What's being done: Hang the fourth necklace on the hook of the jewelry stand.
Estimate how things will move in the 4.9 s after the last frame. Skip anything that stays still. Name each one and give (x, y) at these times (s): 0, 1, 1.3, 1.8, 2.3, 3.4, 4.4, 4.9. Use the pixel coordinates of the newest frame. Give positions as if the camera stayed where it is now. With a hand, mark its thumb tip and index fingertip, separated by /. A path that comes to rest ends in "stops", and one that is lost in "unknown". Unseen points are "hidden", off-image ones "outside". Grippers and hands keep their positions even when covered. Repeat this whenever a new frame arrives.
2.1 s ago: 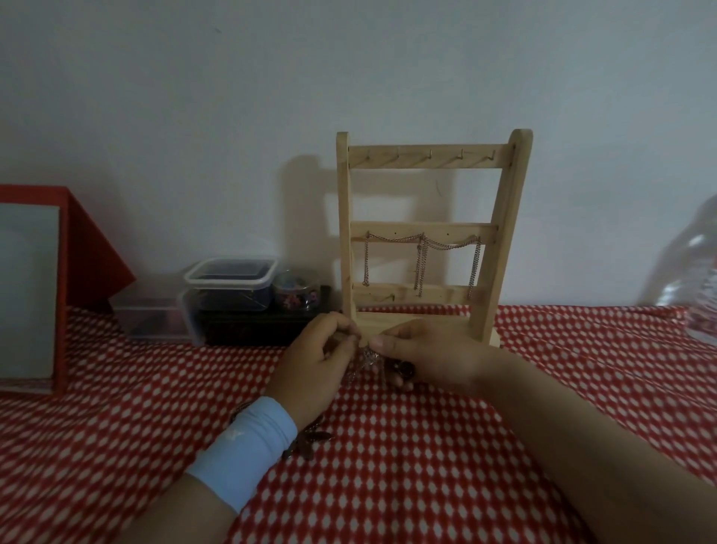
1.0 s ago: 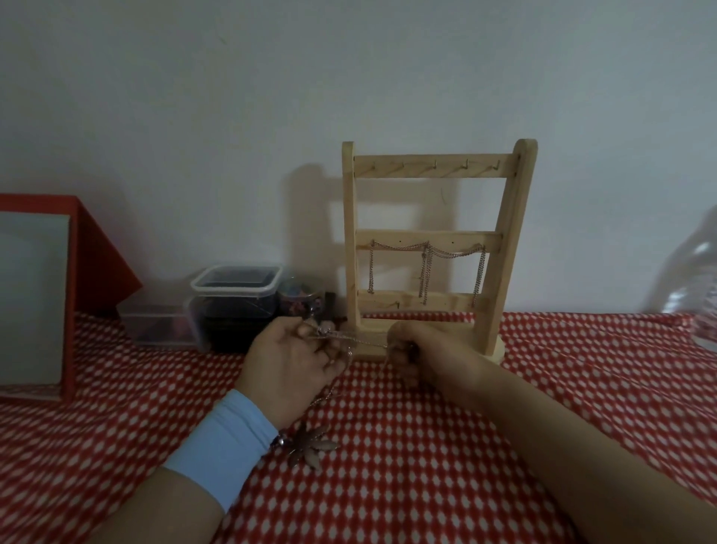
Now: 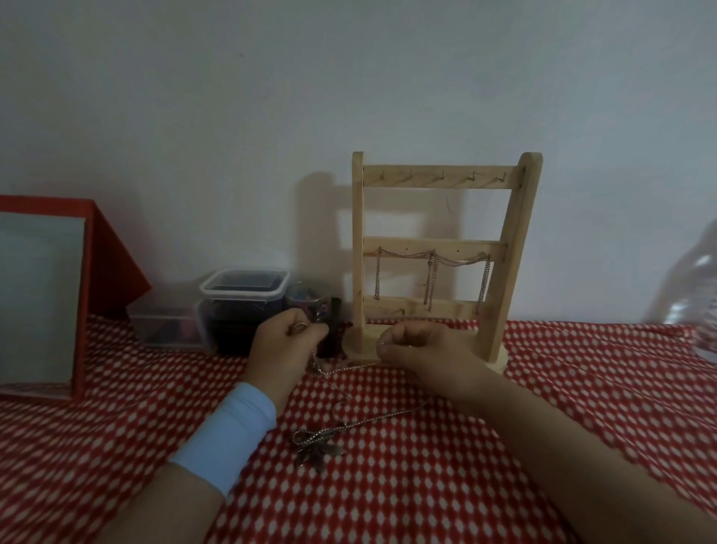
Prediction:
tangled silver necklaces with leaf and ring pendants: (336, 379) (346, 376) (343, 375) (342, 392) (373, 427) (380, 390) (385, 423) (412, 421)
left hand: (321, 328)/(309, 343) (345, 329)/(361, 337) (338, 319)/(354, 328) (321, 296)/(334, 303) (378, 384)/(395, 385) (296, 399)/(319, 410) (345, 425)/(345, 400) (393, 422)/(402, 419)
right hand: (382, 347)/(379, 352) (387, 323)/(377, 336) (382, 336)/(375, 349) (392, 352)/(376, 364) (413, 380)/(418, 386) (443, 280)/(446, 304) (427, 401)/(414, 400) (478, 410)/(433, 397)

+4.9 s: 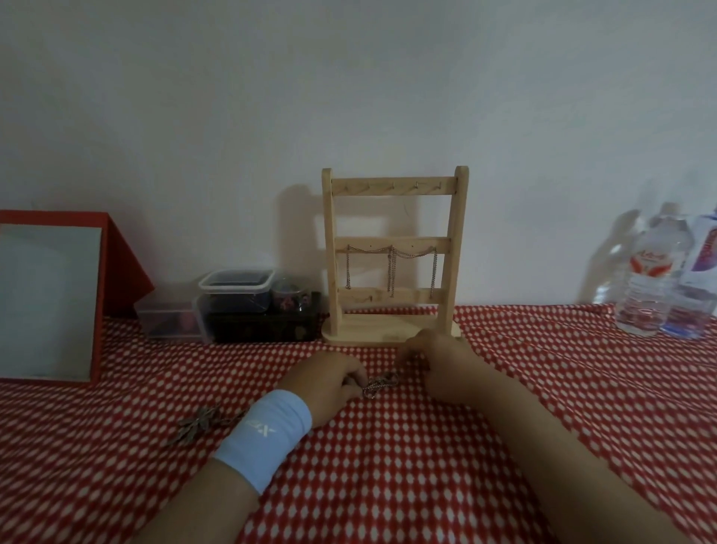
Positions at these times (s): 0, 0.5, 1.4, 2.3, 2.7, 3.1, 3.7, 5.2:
tangled silver necklaces with leaf and ring pendants: (376, 384) (359, 376) (363, 362) (362, 372) (364, 374) (369, 375) (373, 368) (355, 276)
left hand: (361, 383)/(369, 382) (336, 340)/(349, 352) (339, 349)/(350, 350) (357, 346)/(375, 347) (360, 345)/(376, 347) (359, 357)/(372, 358) (366, 337)/(384, 352) (359, 236)/(364, 237)
right hand: (430, 373)/(395, 364) (378, 354)/(376, 365) (375, 356)/(365, 375) (371, 343)/(375, 361) (371, 365)/(369, 376) (376, 350)/(375, 376) (388, 339)/(404, 373) (364, 224)/(359, 246)

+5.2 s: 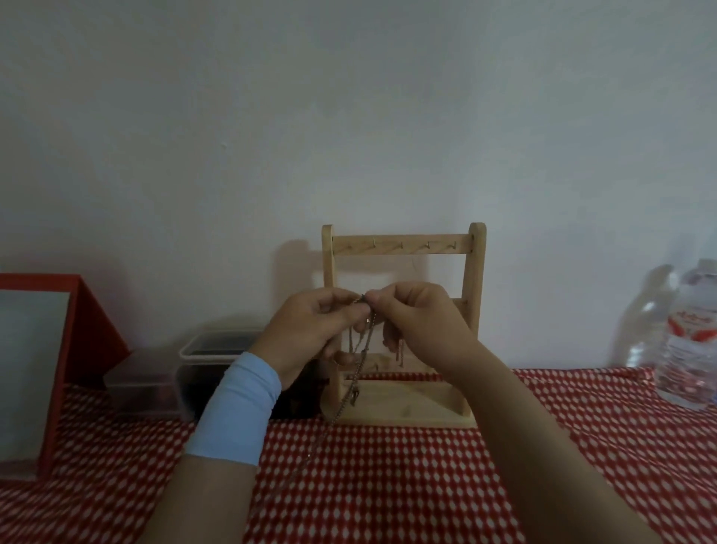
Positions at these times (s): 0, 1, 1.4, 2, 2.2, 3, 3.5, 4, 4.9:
tangled silver necklaces with leaf and ring pendants: (361, 353) (376, 360) (372, 360) (396, 427) (402, 452) (348, 515) (360, 506) (341, 513) (342, 479)
left hand: (365, 305)/(370, 305) (339, 289)/(354, 305) (328, 273)/(338, 292) (359, 355)/(365, 360) (374, 413)/(374, 381) (299, 506)/(285, 522) (333, 509)/(330, 515) (333, 520)/(335, 500) (321, 454)/(332, 461)
right hand: (371, 292)/(365, 316) (372, 300)/(389, 330) (370, 306)/(366, 323) (392, 373)/(393, 392) (412, 394)/(404, 392) (393, 458)/(378, 457) (426, 454)/(385, 465) (360, 499)/(344, 488) (339, 436)/(354, 468)

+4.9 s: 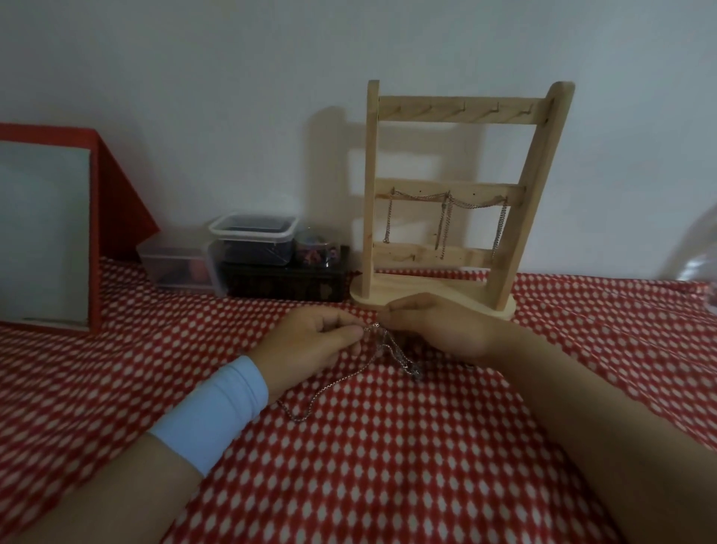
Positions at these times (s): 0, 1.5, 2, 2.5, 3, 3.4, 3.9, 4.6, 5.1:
tangled silver necklaces with leaf and ring pendants: (376, 350) (393, 334) (362, 320) (364, 334) (347, 368) (372, 361) (351, 325) (351, 308) (362, 297)
left hand: (357, 327)/(368, 334) (372, 314)/(387, 331) (351, 305)/(317, 324) (320, 335)/(312, 343) (296, 373)/(284, 365) (391, 371)/(382, 356) (341, 288)/(357, 299) (348, 279)/(366, 282) (341, 295)/(344, 241)
right hand: (374, 313)/(389, 342) (399, 268)/(382, 288) (391, 278)/(375, 307) (393, 276)/(375, 289) (407, 358)/(424, 364) (388, 359)/(392, 356) (385, 309)/(381, 316) (383, 297)/(372, 307) (378, 294)/(367, 306)

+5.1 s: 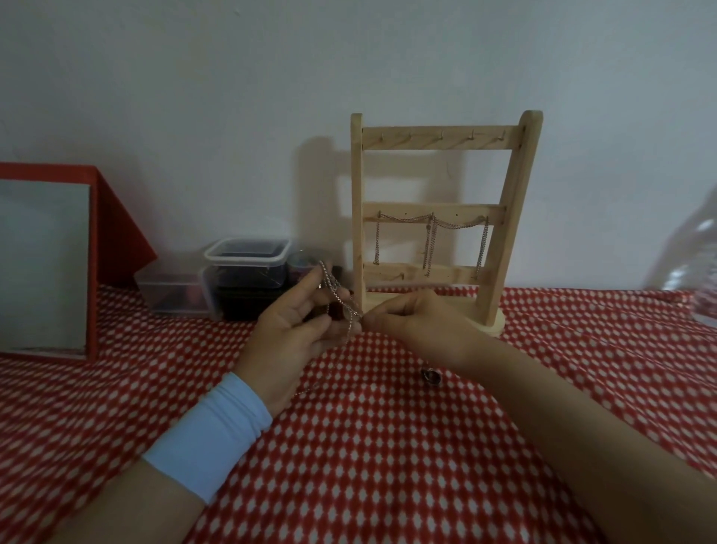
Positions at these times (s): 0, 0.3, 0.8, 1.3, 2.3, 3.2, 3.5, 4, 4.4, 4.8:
tangled silver necklaces with leaf and ring pendants: (351, 319) (347, 326) (354, 325) (356, 360) (342, 344) (340, 339) (330, 340) (351, 362) (349, 349) (348, 339)
left hand: (331, 316)/(332, 264) (348, 320)/(332, 260) (325, 306)/(336, 265) (353, 336)/(364, 311) (340, 298)/(346, 330) (357, 293)/(356, 314) (354, 295)/(353, 306) (371, 327)/(380, 331) (369, 308)/(366, 303) (367, 288)/(368, 295)
right hand: (367, 314)/(356, 327) (367, 329)/(354, 336) (355, 323)/(382, 339) (366, 326)/(370, 351) (370, 303)/(364, 328) (397, 266)/(394, 299) (410, 259)/(406, 270) (408, 348)/(406, 352) (378, 314)/(371, 317) (378, 295)/(371, 319)

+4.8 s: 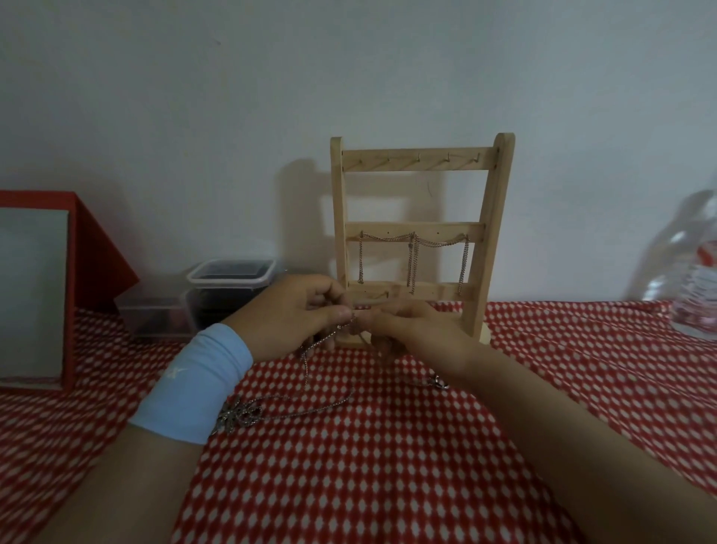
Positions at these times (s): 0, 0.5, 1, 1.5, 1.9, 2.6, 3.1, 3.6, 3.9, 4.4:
tangled silver necklaces with leaf and ring pendants: (332, 361) (344, 367) (336, 364) (332, 358) (334, 363) (312, 373) (317, 427) (301, 457) (316, 441) (313, 438)
left hand: (349, 309)/(351, 316) (348, 309)/(354, 326) (325, 278)/(329, 296) (317, 260)/(315, 286) (317, 263)/(322, 290) (298, 294)/(289, 328) (278, 436)/(283, 464) (325, 401)/(342, 399) (339, 388)/(347, 377) (328, 401)/(331, 386)
right hand: (360, 316)/(355, 340) (366, 327)/(366, 345) (378, 308)/(363, 327) (379, 311)/(365, 321) (374, 318)/(366, 323) (372, 331)/(373, 348) (372, 360)/(359, 367) (348, 392)/(349, 393) (383, 370)/(375, 366) (371, 348)/(361, 348)

